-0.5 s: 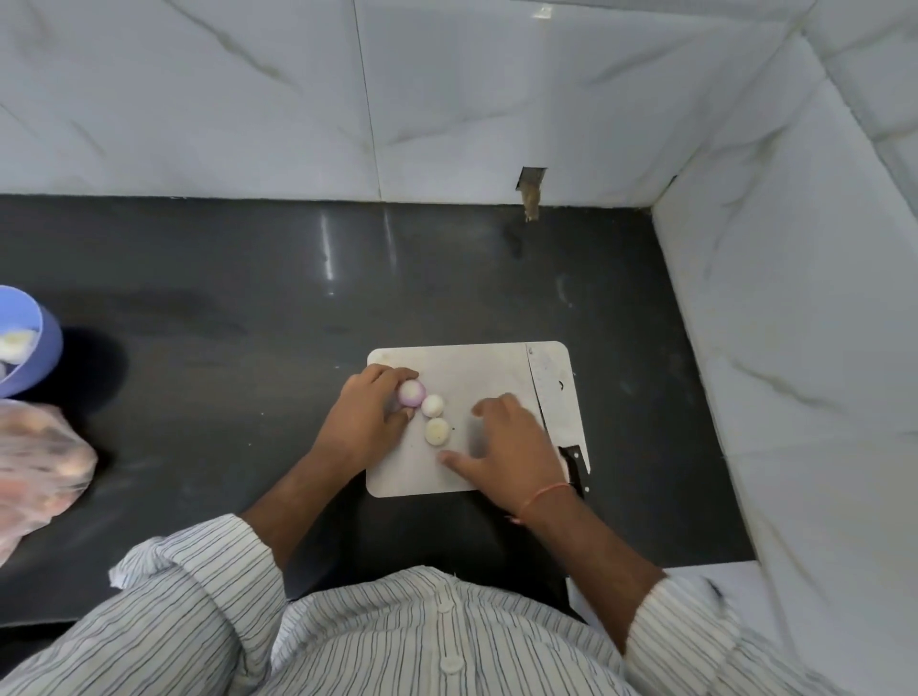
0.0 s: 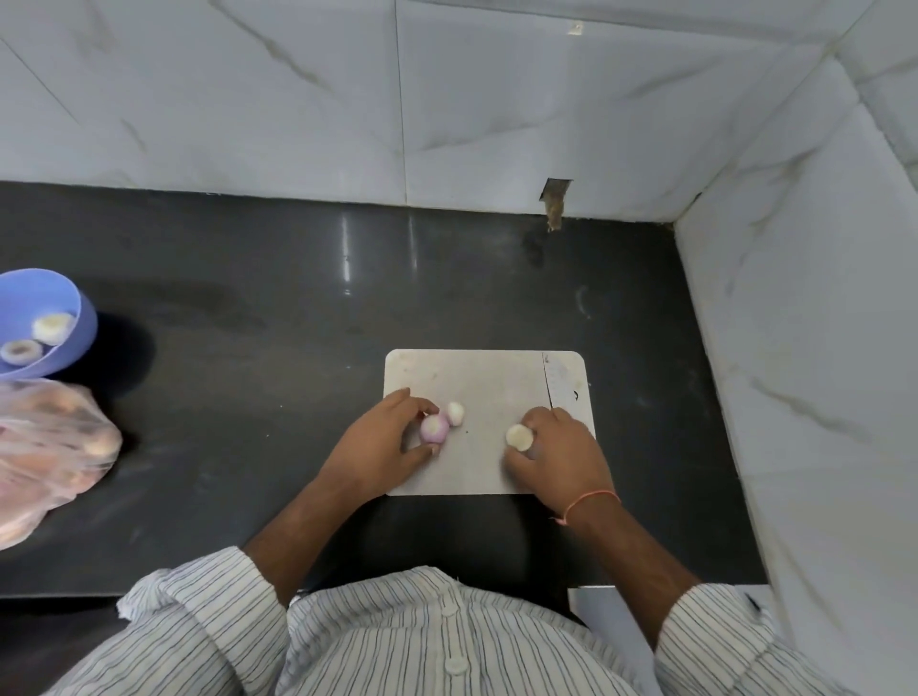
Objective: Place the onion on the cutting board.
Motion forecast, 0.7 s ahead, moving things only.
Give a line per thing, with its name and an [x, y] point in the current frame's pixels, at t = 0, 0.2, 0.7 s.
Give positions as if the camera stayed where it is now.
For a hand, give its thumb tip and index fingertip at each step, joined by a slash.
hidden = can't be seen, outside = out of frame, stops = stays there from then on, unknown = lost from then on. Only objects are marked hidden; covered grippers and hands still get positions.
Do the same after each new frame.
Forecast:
peeled purple onion: [435, 428] [435, 436] [454, 428]
small peeled white onion: [455, 413] [455, 413] [495, 418]
left hand: [438, 443]/[435, 414] [438, 452]/[436, 420] [459, 439]/[453, 410]
right hand: [513, 450]/[525, 437] [477, 447]/[483, 401] [481, 407]/[492, 400]

